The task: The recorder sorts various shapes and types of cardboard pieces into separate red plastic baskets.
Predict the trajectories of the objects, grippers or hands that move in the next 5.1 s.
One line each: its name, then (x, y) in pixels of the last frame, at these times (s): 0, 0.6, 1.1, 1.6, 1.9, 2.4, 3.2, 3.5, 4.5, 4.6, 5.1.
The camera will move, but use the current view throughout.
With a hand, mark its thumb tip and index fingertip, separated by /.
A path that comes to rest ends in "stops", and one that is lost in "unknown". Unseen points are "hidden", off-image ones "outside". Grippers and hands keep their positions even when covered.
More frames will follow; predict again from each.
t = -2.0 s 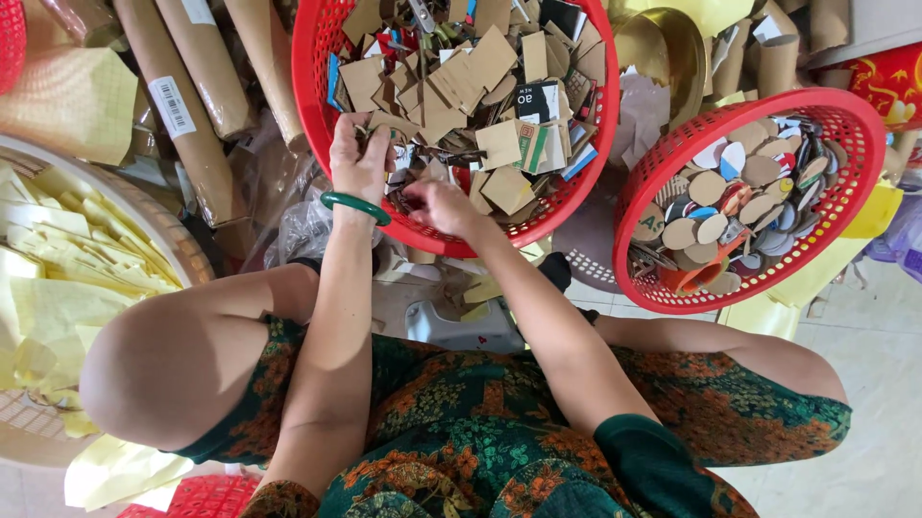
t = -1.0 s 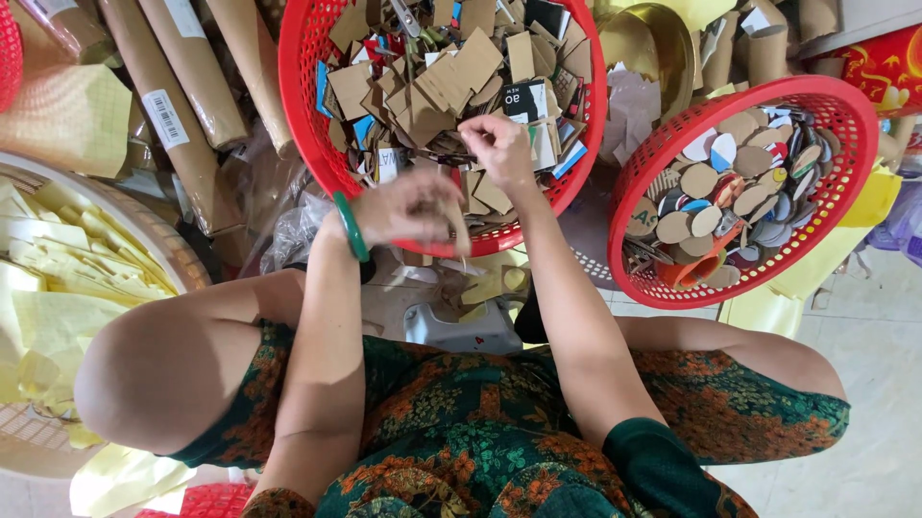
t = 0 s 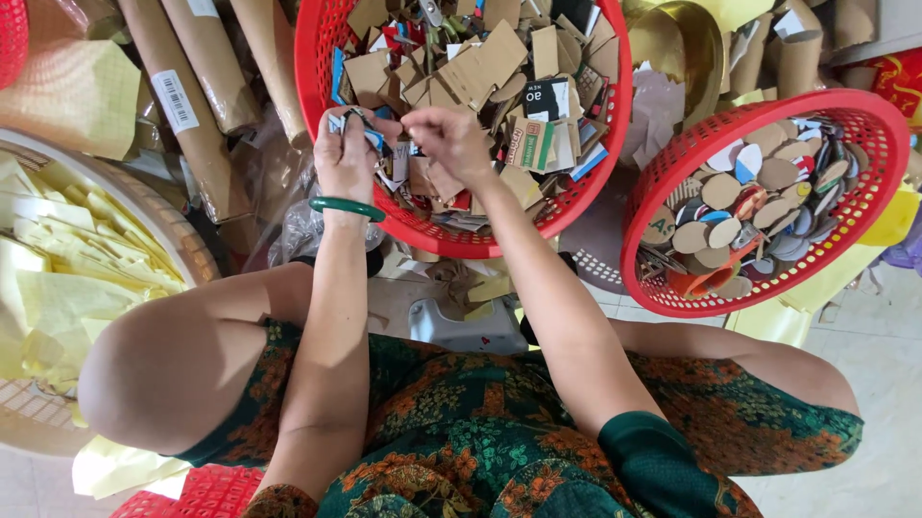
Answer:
scissors with olive-green handles: (438, 29) (438, 29) (438, 29) (438, 29) (438, 29) (438, 29) (438, 29) (438, 29) (438, 29) (438, 29) (422, 51)
small bunch of blue and brown cardboard scraps: (360, 129) (361, 143) (428, 146) (450, 278) (446, 293) hidden hidden hidden hidden hidden hidden
large bunch of blue and brown cardboard trimmings: hidden hidden hidden hidden hidden hidden hidden hidden (427, 153) (425, 153) (411, 138)
left hand: (358, 115)/(367, 115) (369, 137)/(369, 140) (424, 139)/(424, 122) (398, 127)/(406, 116) (397, 139)/(399, 118) (393, 159)/(392, 135) (419, 173)/(418, 149) (419, 174)/(418, 150) (426, 156)/(417, 124) (422, 154)/(415, 138) (428, 143)/(414, 131)
right hand: (409, 136)/(400, 130) (420, 148)/(420, 140) (425, 169)/(433, 133) (448, 272)/(425, 251) (408, 193)/(406, 177) (437, 170)/(429, 163) (422, 130)/(425, 120) (461, 127)/(462, 129) (437, 141)/(445, 128) (432, 136)/(436, 127) (426, 96)/(444, 42)

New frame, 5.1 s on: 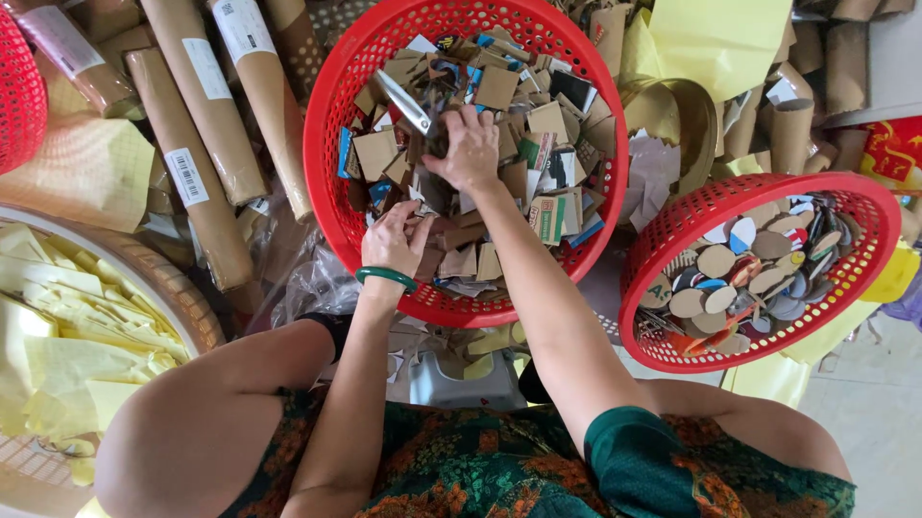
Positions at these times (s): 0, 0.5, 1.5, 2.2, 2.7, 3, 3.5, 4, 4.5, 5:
scissors with olive-green handles: (426, 127) (475, 147) (534, 195) stops
large bunch of blue and brown cardboard trimmings: (415, 213) (418, 219) (413, 227) (413, 221) (449, 192) (452, 193) (477, 211) (484, 233) (528, 290) (458, 356)
left hand: (431, 218)/(417, 206) (434, 224)/(425, 212) (425, 226)/(426, 218) (411, 214)/(406, 204) (410, 210)/(411, 190) (442, 215)/(438, 195) (462, 229)/(459, 218) (477, 252)/(475, 241) (474, 254)/(478, 258) (465, 247)/(468, 245)
right hand: (429, 164)/(448, 115) (462, 149)/(482, 132) (506, 142)/(511, 114) (423, 134)/(430, 119) (463, 210)/(468, 193) (468, 219)/(471, 203) (504, 238)/(509, 222) (497, 260)/(505, 220) (534, 269)/(529, 255) (508, 287)/(499, 277)

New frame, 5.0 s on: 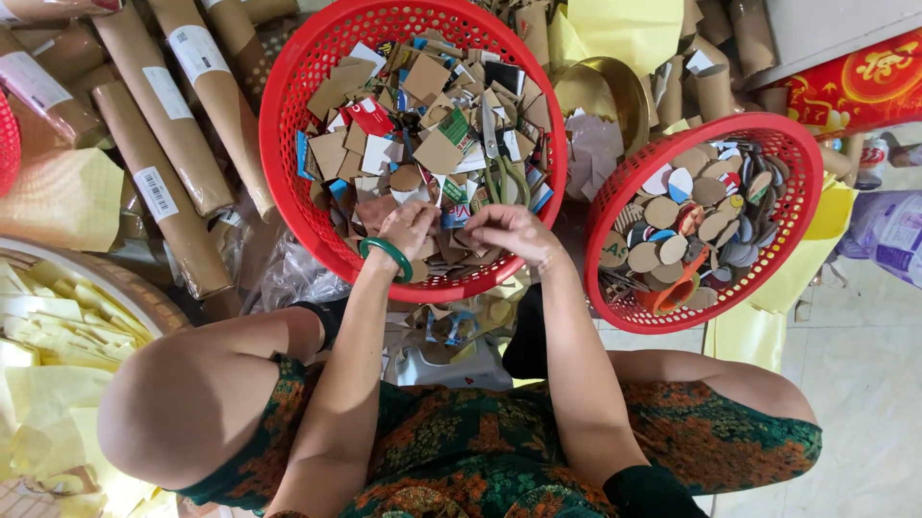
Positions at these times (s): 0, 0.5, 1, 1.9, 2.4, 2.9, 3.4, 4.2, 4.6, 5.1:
bunch of white and brown cardboard scraps: hidden hidden (385, 188) (386, 203) (394, 206) (391, 225) (384, 197) (369, 177) stops
left hand: (433, 213)/(437, 213) (412, 204)/(413, 199) (381, 186)/(388, 192) (382, 168)/(414, 196) (404, 202)/(397, 189) (414, 243)/(400, 229) (380, 191)/(378, 190) (376, 178)/(373, 176) (372, 179)/(371, 176) (369, 184)/(367, 179)
right hand: (475, 237)/(465, 229) (447, 198)/(447, 192) (464, 214)/(469, 210) (454, 191)/(450, 177) (423, 189)/(419, 173) (377, 125)/(380, 94) (419, 203)/(411, 186) (405, 149)/(390, 125) (407, 172)/(398, 168) (415, 120)/(413, 120)

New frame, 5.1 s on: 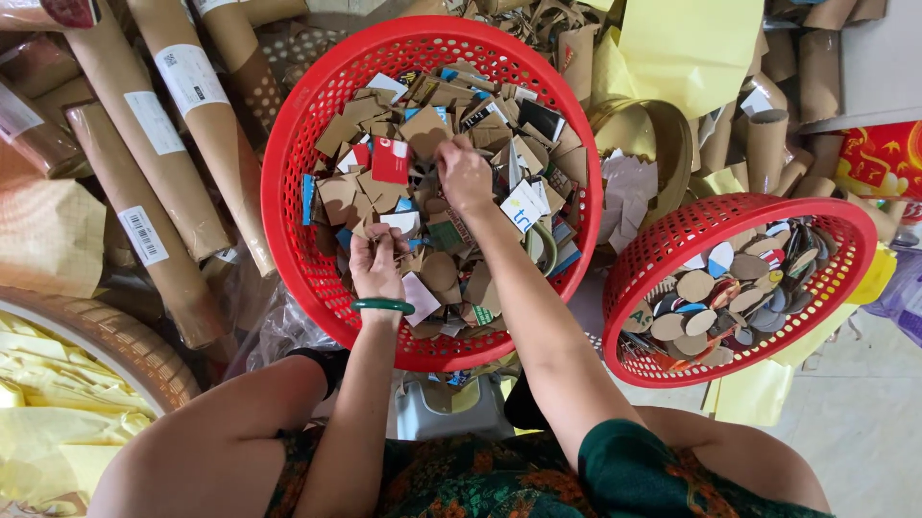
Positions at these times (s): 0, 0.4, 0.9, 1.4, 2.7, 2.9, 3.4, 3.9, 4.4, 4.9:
bunch of white and brown cardboard scraps: (389, 230) (394, 230) (401, 231) (413, 242) (411, 244) (427, 249) (442, 259) (452, 375) hidden hidden
left hand: (386, 235)/(384, 231) (399, 235)/(393, 222) (402, 239)/(402, 225) (428, 254)/(430, 250) (412, 247)/(415, 243) (438, 254)/(437, 249) (452, 262)/(455, 253) (483, 340)/(496, 329) (428, 298)/(412, 268) (425, 261)/(420, 240)
right hand: (441, 156)/(438, 155) (420, 243)/(425, 241) (494, 174)/(495, 171) (437, 228)/(430, 223) (496, 271)/(513, 256) (503, 285)/(509, 272) (517, 320)/(521, 303) (536, 280)/(532, 273) (491, 277)/(504, 251) (442, 297)/(448, 261)

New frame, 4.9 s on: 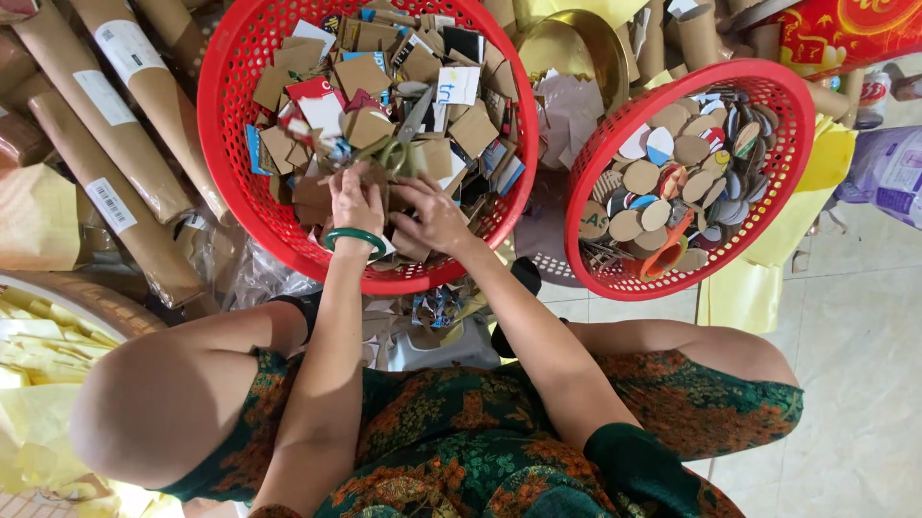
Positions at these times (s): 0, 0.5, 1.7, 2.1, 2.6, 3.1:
scissors with olive-green handles: (401, 141) (401, 141) (346, 157) (339, 142) (358, 158) (358, 158)
thin cardboard strip: hidden hidden hidden hidden (405, 104) (500, 162)
left hand: (376, 187)/(367, 166) (385, 195)/(382, 194) (388, 186)/(357, 178) (379, 192)/(338, 158) (363, 170)/(355, 154) (443, 191)/(446, 180)
right hand: (395, 215)/(395, 180) (381, 167)/(411, 114) (362, 130)/(354, 133) (351, 139)/(330, 111) (394, 124)/(389, 122) (492, 172)/(501, 169)

